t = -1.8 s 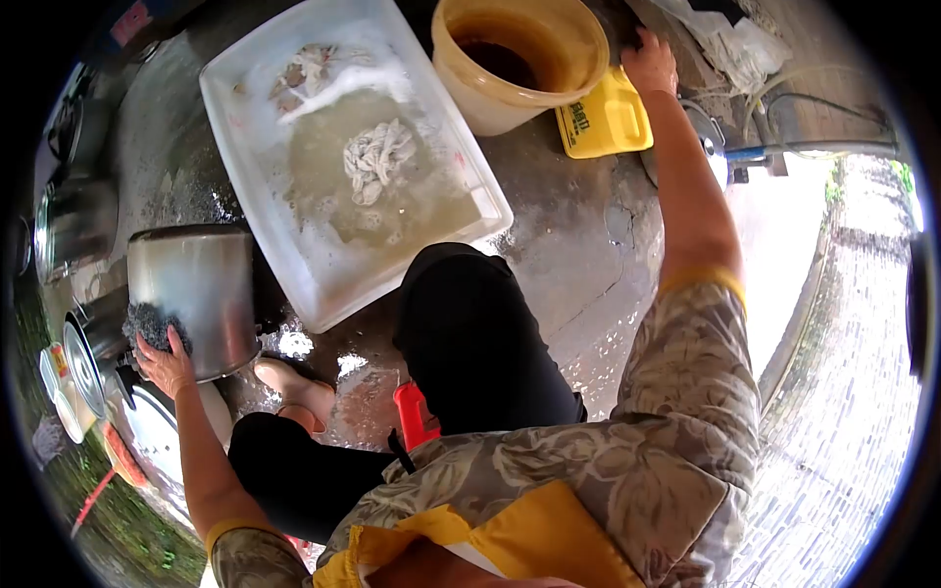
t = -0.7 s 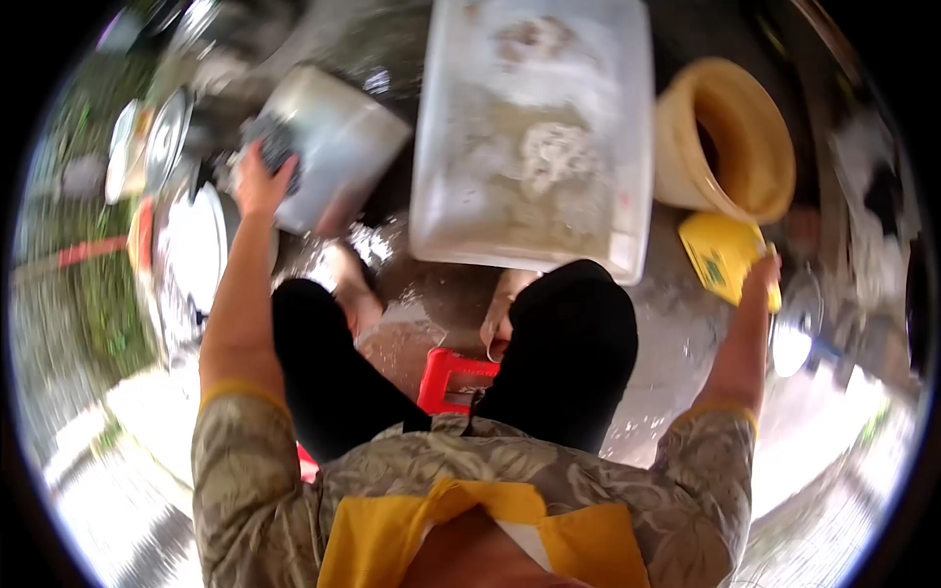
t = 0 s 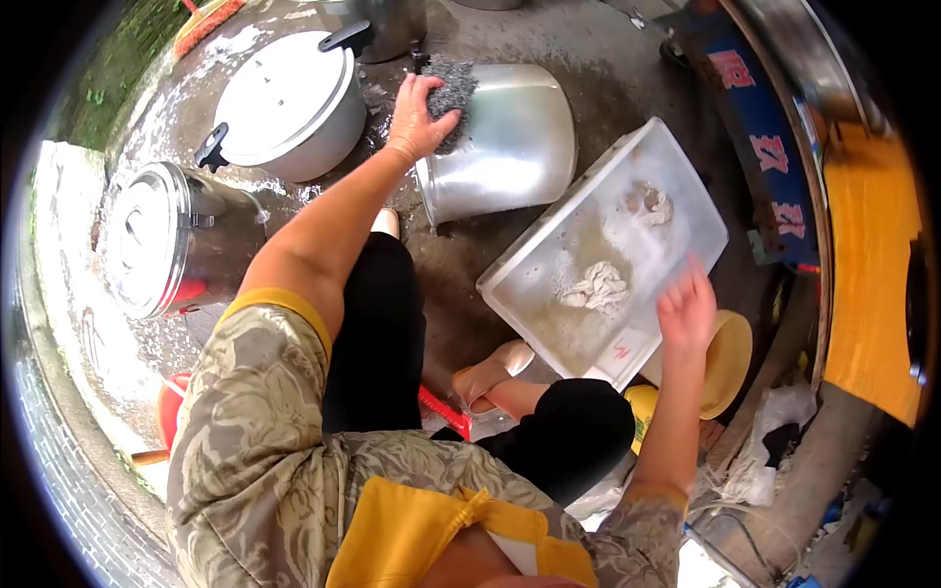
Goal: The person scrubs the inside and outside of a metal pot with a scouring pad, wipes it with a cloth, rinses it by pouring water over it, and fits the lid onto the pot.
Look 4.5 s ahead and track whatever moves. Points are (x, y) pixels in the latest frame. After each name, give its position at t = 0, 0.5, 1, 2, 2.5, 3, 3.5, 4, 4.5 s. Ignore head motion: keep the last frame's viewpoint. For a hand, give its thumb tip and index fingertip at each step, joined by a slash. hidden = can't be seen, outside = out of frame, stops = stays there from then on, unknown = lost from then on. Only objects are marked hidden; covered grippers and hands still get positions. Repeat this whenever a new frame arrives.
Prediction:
large metal pot with black handles: (497, 141) (492, 142) (502, 137) (484, 122) (493, 123) (481, 124) stops
steel wool scouring pad: (450, 100) (447, 89) (450, 91) (555, 113) (474, 89) (506, 50) (489, 91) (510, 88) (534, 59)
left hand: (460, 114)/(443, 82) (451, 116)/(438, 85) (464, 122)/(444, 83) (442, 89)/(451, 95) (452, 110)/(463, 108) (457, 141)/(466, 121) (452, 143)/(463, 112) (456, 142)/(468, 120) (453, 147)/(467, 124)
right hand: (691, 273)/(685, 261) (488, 104)/(498, 79) (507, 135)/(520, 111) (524, 120)/(532, 117) (479, 96)/(482, 90) (482, 63)/(488, 57) (495, 84)/(502, 84) (506, 82)/(519, 85) (508, 56)/(517, 58)

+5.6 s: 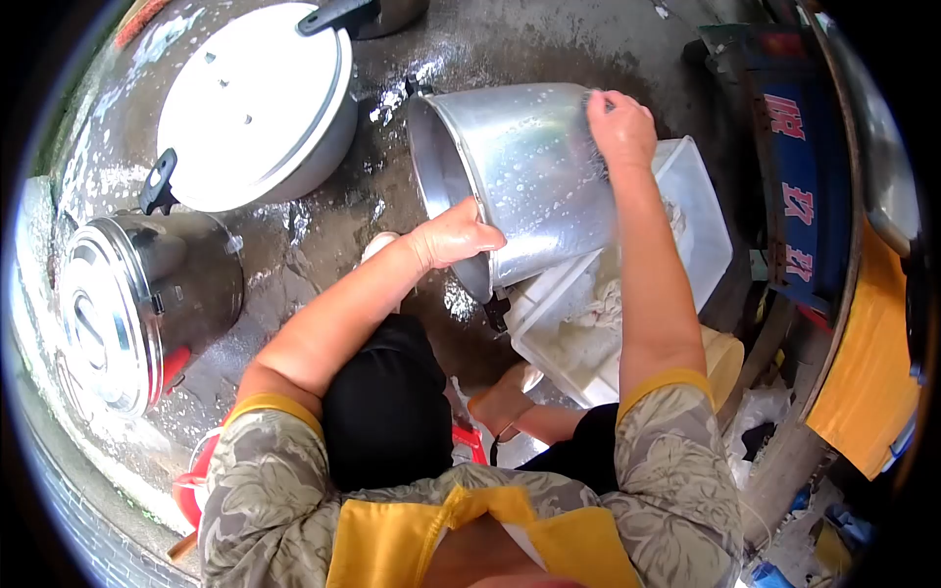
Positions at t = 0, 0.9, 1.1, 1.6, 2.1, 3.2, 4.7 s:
large metal pot with black handles: (515, 179) (538, 159) (529, 162) (520, 167) (522, 156) (514, 125) (518, 160)
steel wool scouring pad: (603, 112) (542, 174) (619, 153) (590, 94) (515, 201) (501, 102) (515, 95)
left hand: (500, 247)/(518, 228) (494, 185)/(509, 165) (484, 181)/(500, 153) (499, 205)/(514, 183) (442, 116)/(508, 123) (504, 192)/(512, 176) (482, 78)/(522, 100)
right hand: (569, 116)/(566, 115) (549, 176)/(554, 174) (596, 151)/(603, 154) (582, 80)/(585, 81) (492, 214)/(482, 195) (503, 118)/(502, 118) (536, 128)/(514, 120)

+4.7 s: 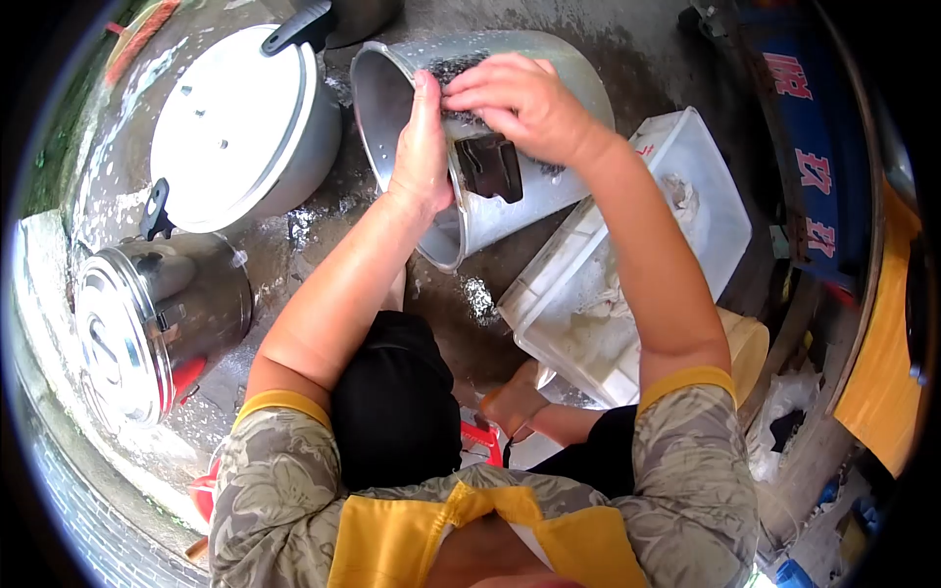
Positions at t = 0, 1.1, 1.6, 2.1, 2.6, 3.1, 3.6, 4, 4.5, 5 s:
large metal pot with black handles: (478, 147) (459, 109) (476, 125) (473, 124) (422, 137) (417, 138) (448, 141) (503, 158) (497, 150) (491, 149)
steel wool scouring pad: (463, 79) (528, 131) (586, 115) (508, 163) (442, 118) (561, 47) (518, 156) (592, 79) (457, 131) (581, 82)
left hand: (418, 68)/(479, 84) (424, 8)/(447, 31) (443, 54)/(461, 65) (438, 45)/(462, 58) (434, 48)/(469, 61) (496, 127)/(497, 94) (532, 202)/(551, 163) (466, 147)/(488, 140) (416, 116)/(439, 110) (400, 101)/(441, 102)
right hand: (492, 110)/(466, 105) (537, 95)/(532, 85) (571, 56)/(570, 57) (505, 175)/(508, 158) (483, 145)/(469, 135) (498, 20)/(500, 10) (500, 101)/(498, 84) (572, 77)/(587, 81) (485, 121)/(498, 111) (555, 43)/(567, 47)

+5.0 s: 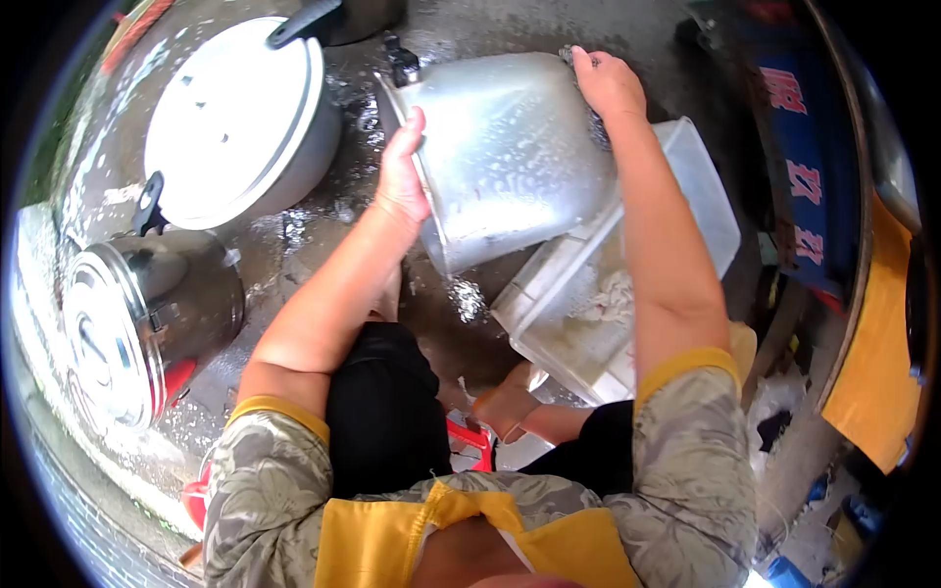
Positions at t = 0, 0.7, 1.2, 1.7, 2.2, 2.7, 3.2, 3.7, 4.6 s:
large metal pot with black handles: (500, 154) (489, 165) (482, 157) (476, 142) (492, 157) (487, 151) (506, 164) (497, 157) (485, 145)
steel wool scouring pad: (587, 91) (428, 102) (422, 122) (549, 68) (453, 143) (526, 83) (590, 78) (574, 78) (544, 79)
left hand: (413, 102)/(451, 105) (387, 96)/(442, 94) (388, 95)/(437, 92) (448, 182)/(497, 195) (400, 122)/(484, 130) (411, 106)/(436, 105) (455, 161)/(466, 136) (389, 100)/(443, 103) (407, 100)/(427, 100)
right hand: (564, 53)/(574, 56) (425, 96)/(431, 97) (437, 150)/(438, 141) (547, 61)/(550, 62) (471, 149)/(472, 152) (526, 89)/(535, 95) (577, 78)/(586, 76) (429, 126)/(421, 105) (568, 65)/(571, 70)

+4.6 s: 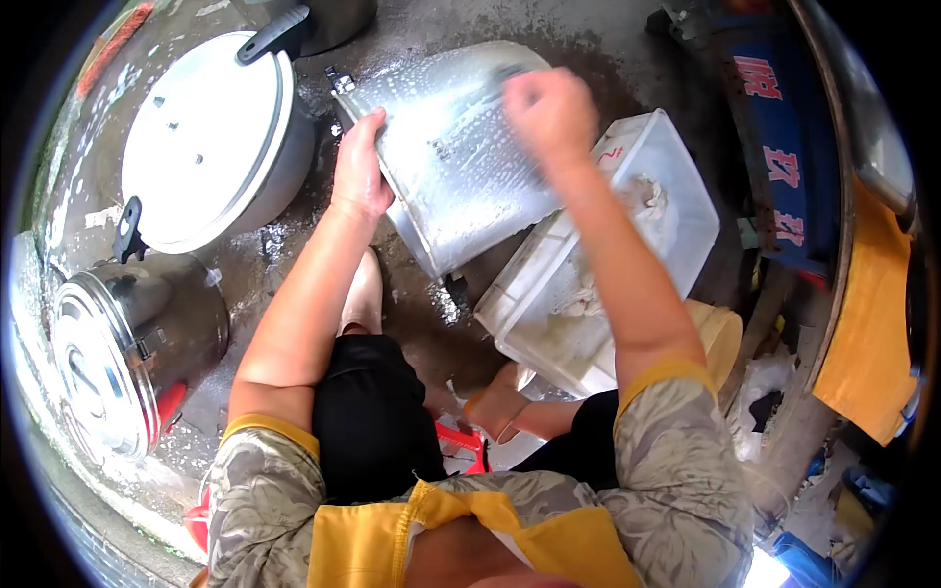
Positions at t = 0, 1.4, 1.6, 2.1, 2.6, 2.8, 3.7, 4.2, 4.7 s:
large metal pot with black handles: (456, 154) (459, 147) (460, 146) (479, 188) (484, 175) (487, 176) (485, 194) (473, 180) (461, 151)
steel wool scouring pad: (513, 84) (439, 227) (488, 184) (552, 90) (575, 115) (510, 157) (434, 154) (533, 183) (543, 172)
left hand: (376, 113)/(395, 112) (357, 123)/(405, 123) (453, 261)/(471, 238) (450, 236)/(468, 221) (426, 186)/(449, 179) (423, 188)/(450, 183) (388, 149)/(461, 153) (464, 207)/(493, 210) (466, 44)/(502, 58)
right hand: (537, 68)/(540, 73) (423, 213)/(426, 191) (471, 200)/(475, 176) (539, 100)/(543, 97) (553, 139)/(559, 139) (522, 164)/(528, 161) (431, 183)/(426, 159) (514, 179)/(514, 176) (533, 129)/(529, 114)

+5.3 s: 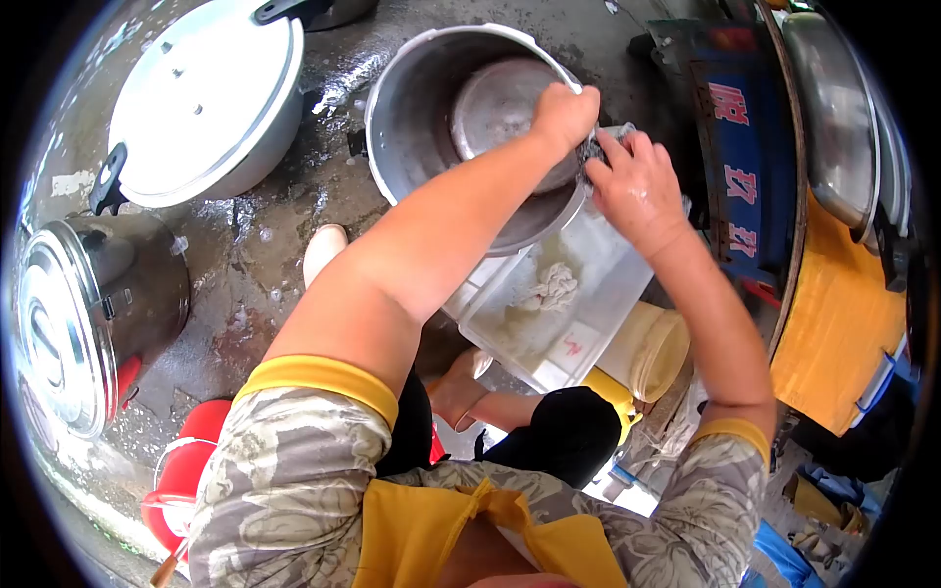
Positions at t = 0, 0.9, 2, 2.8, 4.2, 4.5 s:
large metal pot with black handles: (478, 135) (486, 136) (480, 161) (489, 171) (499, 152) (491, 142)
steel wool scouring pad: (594, 151) (579, 95) (565, 144) hidden (537, 207) (574, 180)
left hand: (583, 88)/(578, 108) (468, 56)/(474, 68) (431, 115)/(435, 110) (486, 164)/(497, 127) (546, 129)/(545, 107) (555, 122)/(551, 105)
right hand: (607, 175)/(600, 163) (563, 95)/(563, 93) (558, 117)/(561, 111) (520, 235)/(532, 221) (535, 214)/(544, 219) (595, 154)/(585, 158)

